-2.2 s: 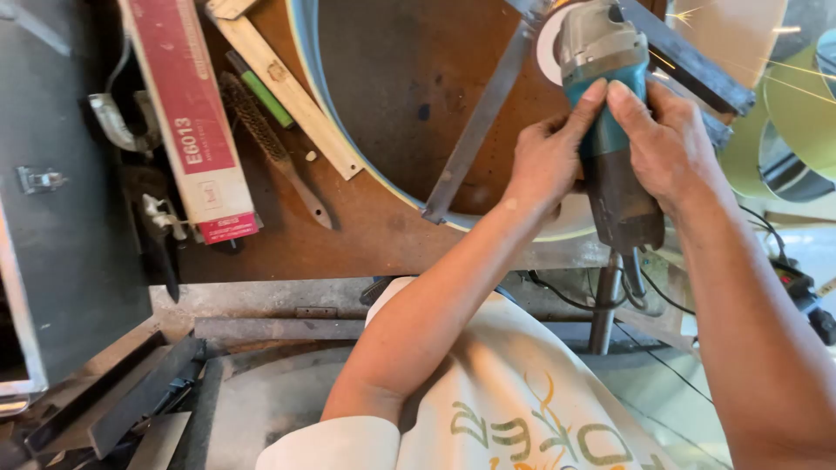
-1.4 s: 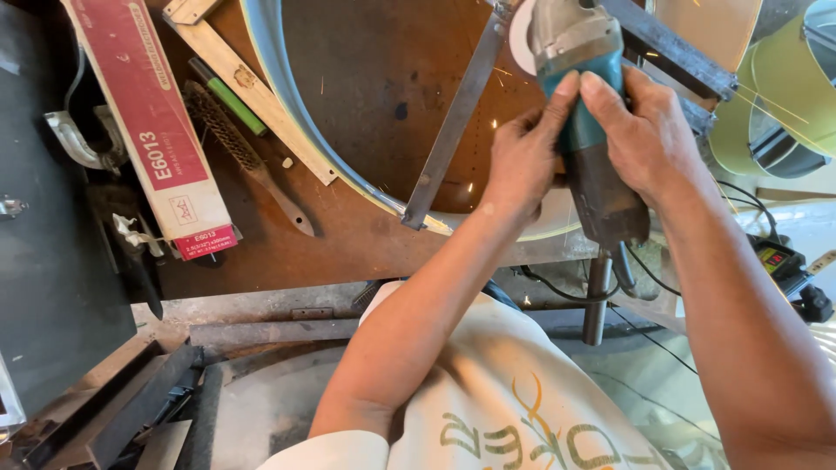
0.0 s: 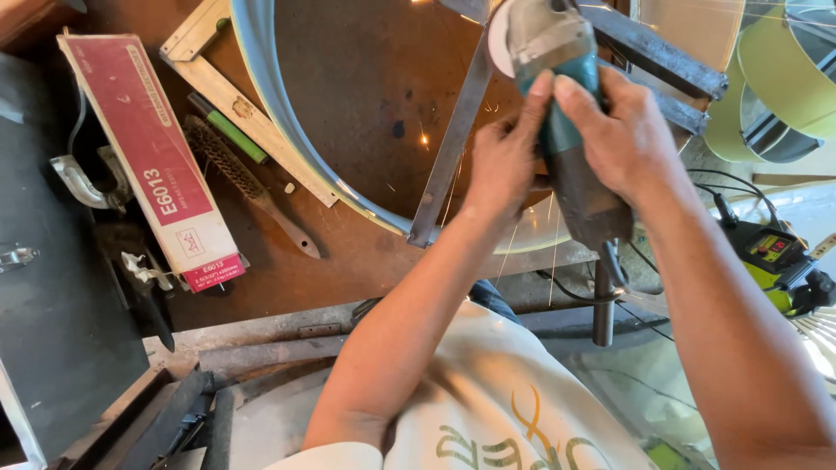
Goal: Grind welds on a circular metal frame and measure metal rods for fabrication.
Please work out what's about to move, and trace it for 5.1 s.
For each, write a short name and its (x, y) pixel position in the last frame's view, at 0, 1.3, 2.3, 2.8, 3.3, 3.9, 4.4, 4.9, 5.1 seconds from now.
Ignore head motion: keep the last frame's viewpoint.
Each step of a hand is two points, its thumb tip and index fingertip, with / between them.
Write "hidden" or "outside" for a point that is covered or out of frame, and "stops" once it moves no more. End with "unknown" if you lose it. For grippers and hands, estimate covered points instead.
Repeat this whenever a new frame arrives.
teal and black angle grinder: (570, 123) (584, 120) (560, 128) (569, 125) (586, 118) (571, 113) (591, 109) (602, 90) (580, 83)
left hand: (541, 78)/(555, 125) (570, 82)/(569, 135) (533, 77)/(543, 138) (543, 82)/(547, 144) (565, 71)/(553, 130) (557, 61)/(553, 124) (577, 58)/(562, 116) (595, 34)/(571, 84) (575, 29)/(562, 79)
right hand: (563, 87)/(564, 87) (592, 85)/(581, 103) (555, 99)/(558, 99) (565, 100)/(571, 102) (586, 84)/(584, 100) (576, 84)/(571, 90) (596, 71)/(583, 82) (614, 45)/(605, 73) (587, 42)/(589, 76)

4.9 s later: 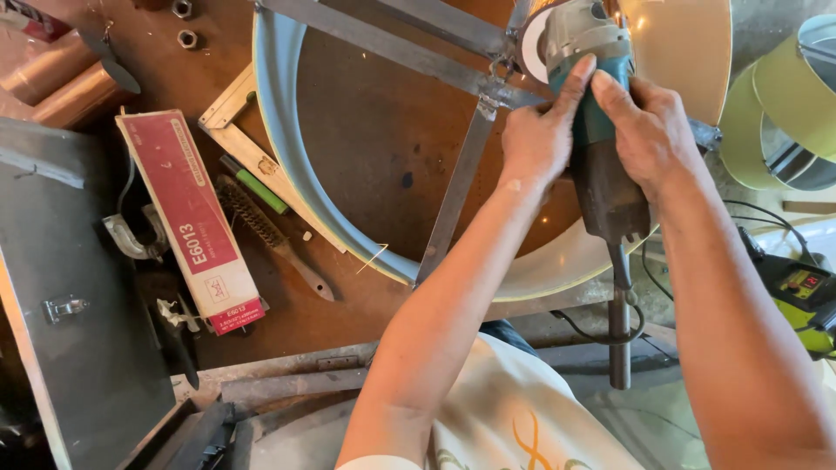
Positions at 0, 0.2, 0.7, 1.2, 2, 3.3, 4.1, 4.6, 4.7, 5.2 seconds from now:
teal and black angle grinder: (596, 120) (575, 114) (586, 116) (584, 114) (573, 112) (597, 112) (582, 99) (566, 101) stops
left hand: (585, 70)/(568, 114) (565, 67)/(559, 110) (574, 67)/(560, 107) (567, 65)/(554, 93) (552, 65)/(541, 95) (576, 61)/(560, 103) (559, 52)/(556, 99) (542, 55)/(542, 103) (544, 54)/(543, 104) (544, 56)/(546, 97)
right hand: (602, 80)/(597, 104) (578, 78)/(583, 107) (589, 78)/(587, 98) (584, 71)/(581, 95) (571, 74)/(570, 97) (597, 71)/(597, 96) (575, 64)/(580, 69) (559, 68)/(563, 74) stops

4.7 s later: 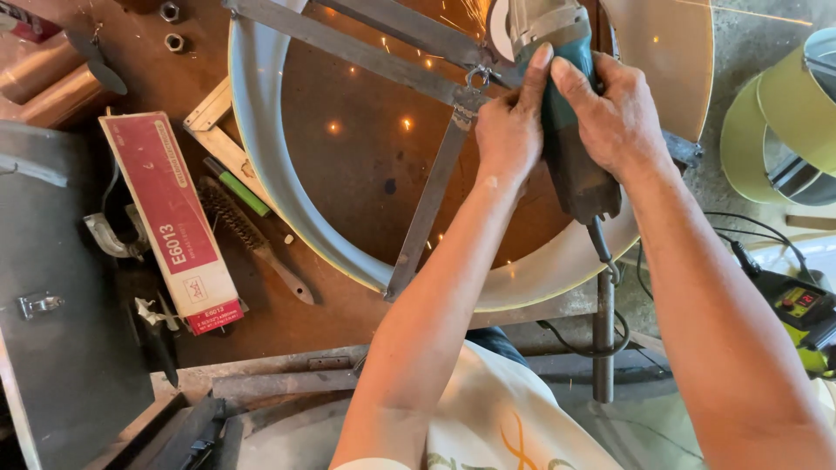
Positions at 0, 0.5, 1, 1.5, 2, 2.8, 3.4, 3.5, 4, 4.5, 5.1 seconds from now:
teal and black angle grinder: (567, 104) (566, 101) (583, 112) (574, 116) (579, 127) (586, 130) (576, 134) (578, 139) (569, 131) (555, 142) (572, 163)
left hand: (542, 57)/(542, 108) (543, 58)/(545, 101) (567, 73)/(560, 117) (561, 72)/(553, 116) (561, 82)/(554, 135) (565, 86)/(558, 134) (555, 87)/(543, 151) (559, 89)/(548, 144) (554, 78)/(551, 140) (542, 97)/(539, 161) (554, 117)/(547, 155)
right hand: (560, 70)/(568, 78) (561, 68)/(566, 76) (581, 85)/(584, 93) (576, 87)/(577, 94) (579, 99)/(576, 96) (582, 96)/(583, 109) (573, 98)/(569, 116) (580, 100)/(572, 116) (567, 89)/(567, 114) (553, 112)/(559, 121) (570, 133)/(572, 141)

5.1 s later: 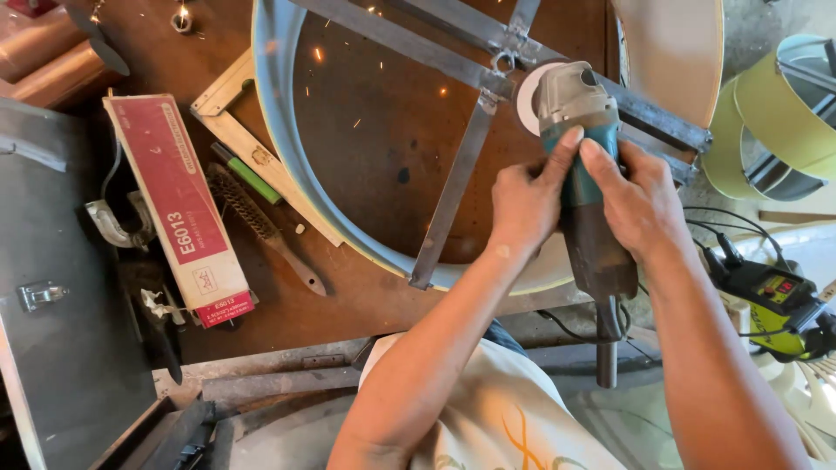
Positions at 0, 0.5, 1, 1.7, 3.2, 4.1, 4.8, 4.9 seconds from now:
teal and black angle grinder: (588, 178) (584, 176) (568, 173) (577, 156) (596, 150) (616, 164) (605, 164) (598, 159)
left hand: (572, 133)/(560, 169) (567, 139)/(555, 181) (554, 136)/(547, 189) (562, 116)/(553, 166) (586, 105)/(569, 143) (608, 119)/(581, 152) (595, 109)/(567, 161) (591, 110)/(563, 160)
right hand: (587, 149)/(585, 156) (584, 149)/(579, 149) (569, 148)/(567, 148) (579, 127)/(575, 138) (601, 115)/(595, 138) (628, 130)/(613, 139) (611, 123)/(599, 133) (605, 120)/(596, 142)

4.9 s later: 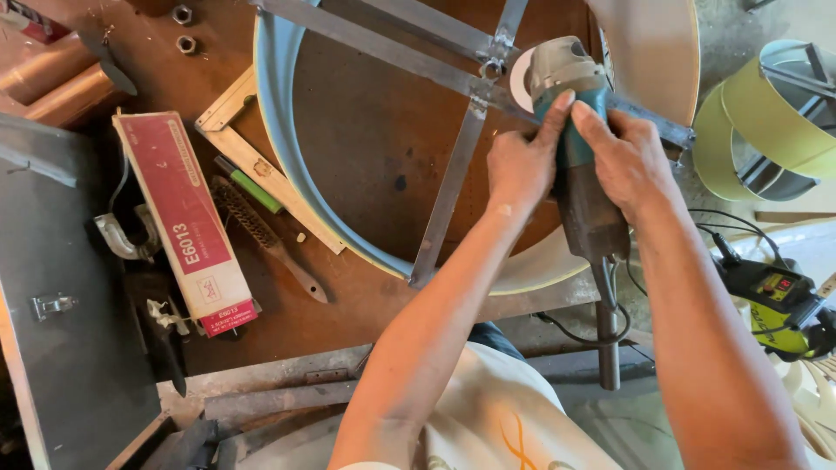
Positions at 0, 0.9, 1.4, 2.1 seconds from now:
teal and black angle grinder: (580, 149) (552, 171) (601, 218) (717, 321)
left hand: (568, 102)/(548, 156) (528, 124)/(514, 178) (599, 193)/(577, 213) (714, 427)/(694, 420)
right hand: (582, 110)/(577, 133) (545, 139)/(544, 149) (611, 187)/(595, 194) (718, 322)/(707, 294)

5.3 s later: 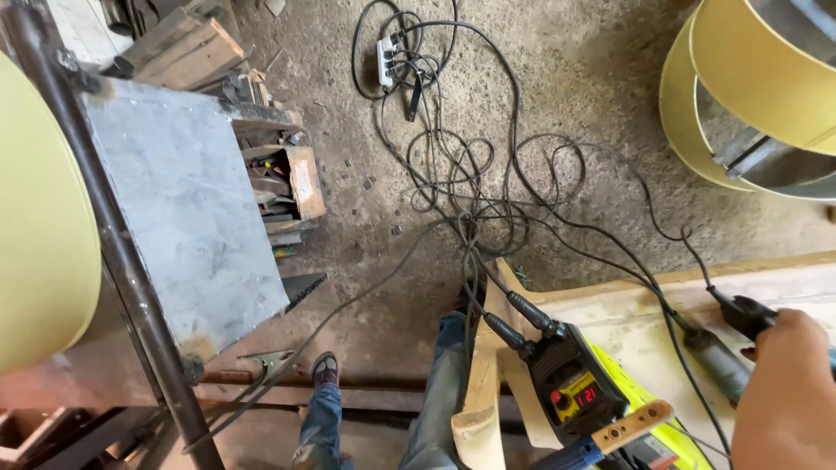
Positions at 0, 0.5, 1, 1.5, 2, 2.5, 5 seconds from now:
dark safety glasses: hidden hidden (324, 461) outside outside (178, 458) hidden

